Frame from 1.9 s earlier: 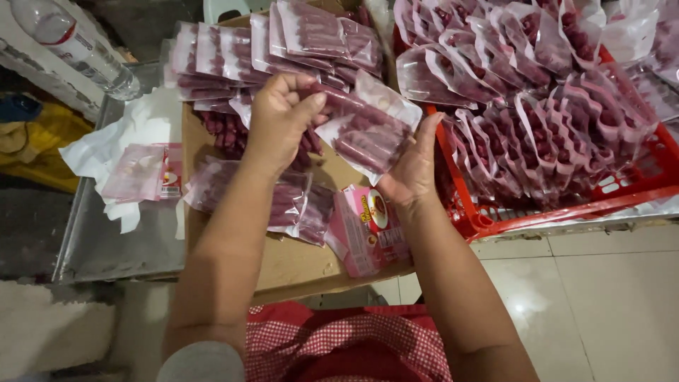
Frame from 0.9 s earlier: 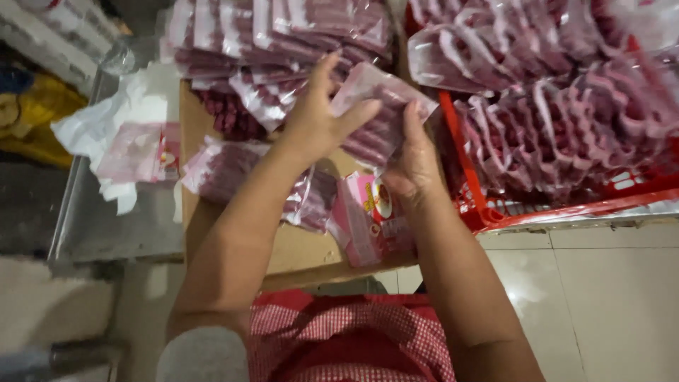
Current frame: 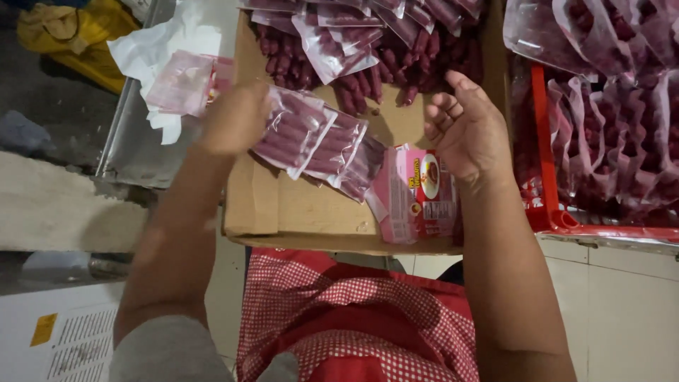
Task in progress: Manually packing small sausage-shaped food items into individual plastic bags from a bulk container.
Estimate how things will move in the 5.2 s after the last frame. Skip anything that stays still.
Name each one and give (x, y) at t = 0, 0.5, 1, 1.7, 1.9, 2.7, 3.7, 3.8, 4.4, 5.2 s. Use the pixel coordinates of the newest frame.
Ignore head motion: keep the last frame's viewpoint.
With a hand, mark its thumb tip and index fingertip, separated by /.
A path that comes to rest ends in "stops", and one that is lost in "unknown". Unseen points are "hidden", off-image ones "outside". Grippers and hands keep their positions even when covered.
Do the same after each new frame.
clear pink bag of sausages: (292, 132) (277, 121) stops
pink printed bag with clear back: hidden (413, 193) (410, 190) (407, 135) (390, 124) (479, 84) (453, 120) (447, 125) stops
handful of dark red sausages: hidden hidden hidden hidden hidden hidden hidden hidden (367, 83) (391, 95)
left hand: (270, 93)/(273, 109) (371, 115)/(374, 101) (367, 110)/(370, 105) (391, 147)/(388, 112) (373, 120)/(375, 83) (479, 57)/(486, 24) (383, 87)/(357, 73) (387, 84)/(357, 71) (373, 84)/(357, 77) (406, 99)/(402, 86)
right hand: (462, 84)/(451, 74) (409, 149)/(407, 133) (412, 149)/(406, 143) (433, 114)/(436, 72) (425, 126)/(431, 77) (480, 70)/(490, 88) (473, 94)/(476, 83) (467, 96)/(469, 86) (467, 98)/(463, 88) (471, 94)/(465, 83)

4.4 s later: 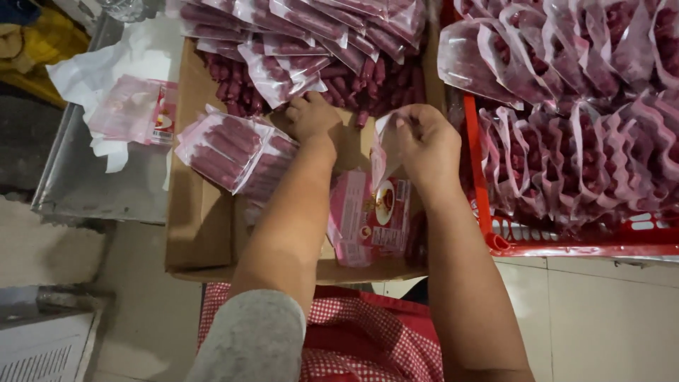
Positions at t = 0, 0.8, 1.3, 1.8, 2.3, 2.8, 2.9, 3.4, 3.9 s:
pink printed bag with clear back: (386, 151) (390, 148) (386, 153) (379, 162) (375, 160) (371, 156) (371, 155) (372, 146) (358, 103)
handful of dark red sausages: (321, 104) (339, 118) (337, 154) (338, 151) (351, 150) (360, 154) (360, 151) (369, 147) (356, 107)
left hand: (326, 105)/(311, 99) (353, 122)/(351, 109) (346, 156)/(373, 124) (356, 140)/(374, 127) (363, 137)/(366, 137) (362, 148)/(366, 128) (361, 148)/(368, 129) (373, 156)/(375, 143) (341, 100)/(337, 72)
right hand: (405, 124)/(402, 114) (409, 120)/(403, 109) (399, 120)/(394, 106) (380, 121)/(377, 116) (377, 123)/(374, 120) (379, 123)/(374, 119) (383, 120)/(377, 119) (380, 118)/(370, 118) (403, 89)/(362, 94)

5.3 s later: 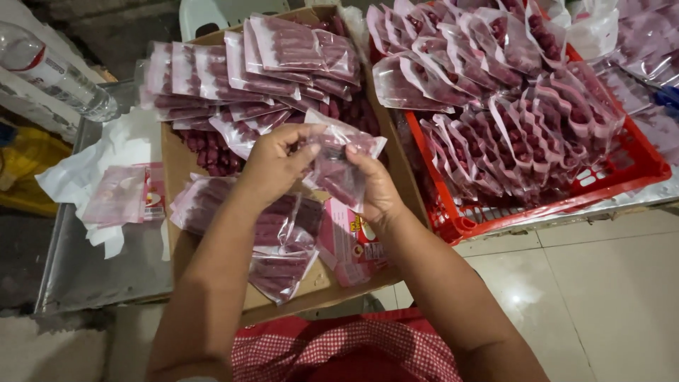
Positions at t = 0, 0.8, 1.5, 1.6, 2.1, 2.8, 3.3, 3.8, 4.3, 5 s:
pink printed bag with clear back: (342, 159) (339, 155) (334, 151) (334, 153) (330, 153) (228, 238) (272, 215) stops
handful of dark red sausages: (339, 166) (334, 164) (334, 159) (334, 160) (334, 161) (236, 239) (273, 219) stops
empty pink printed bag: hidden hidden hidden hidden hidden (348, 233) (357, 233) (354, 209) (304, 221) (321, 202)
left hand: (316, 155)/(321, 136) (310, 161)/(305, 134) (308, 171)/(305, 157) (304, 171)/(300, 153) (322, 146)/(305, 142) (206, 226)/(212, 237) (254, 257)/(255, 239) (299, 224)/(298, 200) (302, 217)/(303, 198) (322, 212)/(311, 198)
right hand: (349, 147)/(336, 146) (331, 158)/(336, 146) (328, 166)/(329, 144) (328, 160)/(326, 142) (339, 149)/(316, 149) (338, 148)/(336, 142) (341, 214)/(341, 196) (360, 187)/(354, 175) (326, 215)/(323, 177) (320, 197)/(329, 203)

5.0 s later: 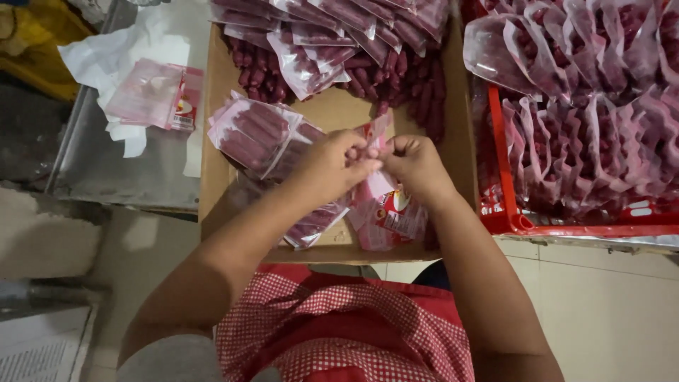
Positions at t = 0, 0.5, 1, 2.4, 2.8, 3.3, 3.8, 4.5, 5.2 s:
empty pink printed bag: (373, 159) (384, 155) (385, 163) (420, 176) (420, 171) (419, 172) stops
clear pink bag of sausages: (308, 64) (308, 64) (310, 66) (323, 205) stops
clear pink bag of sausages: hidden hidden outside outside outside outside (336, 24) (325, 70) (269, 202)
left hand: (374, 171)/(364, 152) (353, 136)/(349, 128) (292, 55)/(281, 56) (339, 126)/(338, 111) (369, 76)/(369, 56) outside (323, 42)/(329, 28) (269, 83)/(297, 66) (241, 202)/(244, 181)
right hand: (370, 154)/(376, 163) (404, 134)/(405, 129) (406, 133)/(405, 129) (427, 148)/(422, 133) (427, 144)/(419, 133) (430, 146)/(421, 134) (424, 145)/(420, 137) (426, 143)/(420, 134) (427, 146)/(417, 140)

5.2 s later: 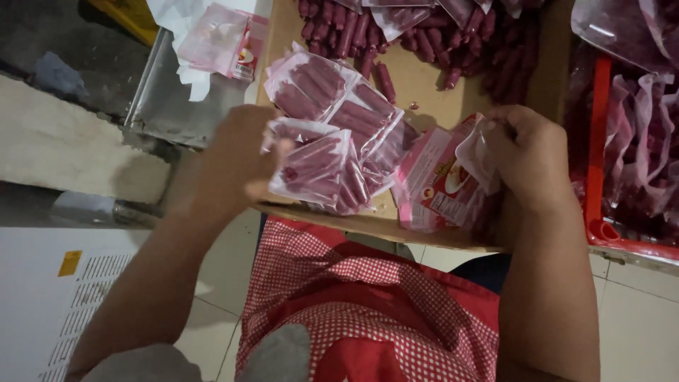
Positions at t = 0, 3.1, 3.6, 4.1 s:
left hand: (282, 158)/(289, 137) outside unknown
right hand: (497, 126)/(486, 118) (508, 117)/(501, 114) (507, 125)/(500, 114) (502, 121)/(494, 117)

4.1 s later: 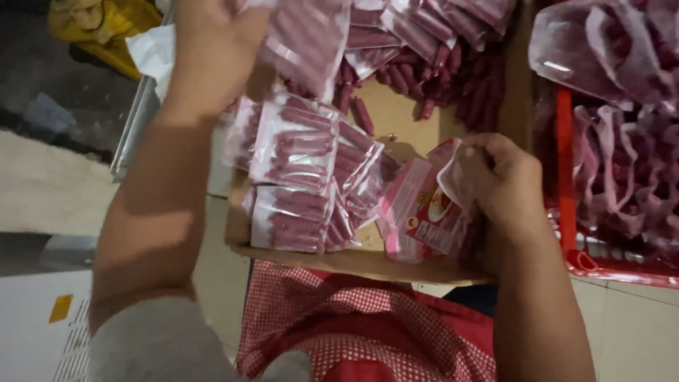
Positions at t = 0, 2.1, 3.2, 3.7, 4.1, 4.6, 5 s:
empty pink printed bag: (456, 180) (448, 177) (463, 154) (468, 158) (485, 140) (517, 125) (517, 125)
clear pink bag of sausages: hidden (292, 80) (277, 141) hidden hidden hidden hidden
right hand: (469, 151)/(462, 147) (461, 148)/(454, 143) (492, 138)/(482, 129) (495, 136)/(488, 128) (511, 131)/(506, 119) (558, 134)/(556, 122) (562, 133)/(564, 120)

